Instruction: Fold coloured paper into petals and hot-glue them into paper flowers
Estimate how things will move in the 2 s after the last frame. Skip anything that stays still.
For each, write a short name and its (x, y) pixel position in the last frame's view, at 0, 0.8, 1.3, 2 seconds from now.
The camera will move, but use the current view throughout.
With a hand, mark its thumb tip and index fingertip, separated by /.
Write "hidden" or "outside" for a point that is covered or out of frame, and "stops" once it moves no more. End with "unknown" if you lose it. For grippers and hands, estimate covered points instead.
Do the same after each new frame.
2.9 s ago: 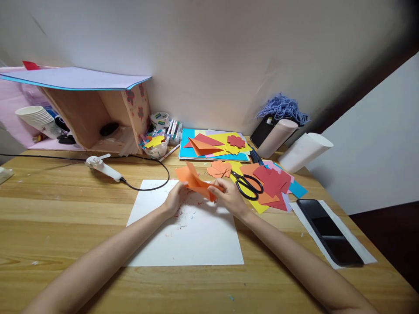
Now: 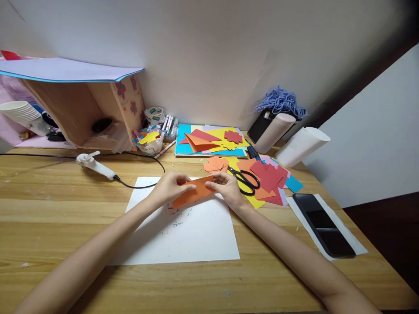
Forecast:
right hand: (207, 184)/(210, 178) (209, 179)/(210, 178) (209, 179)/(209, 178) (202, 188)/(198, 184)

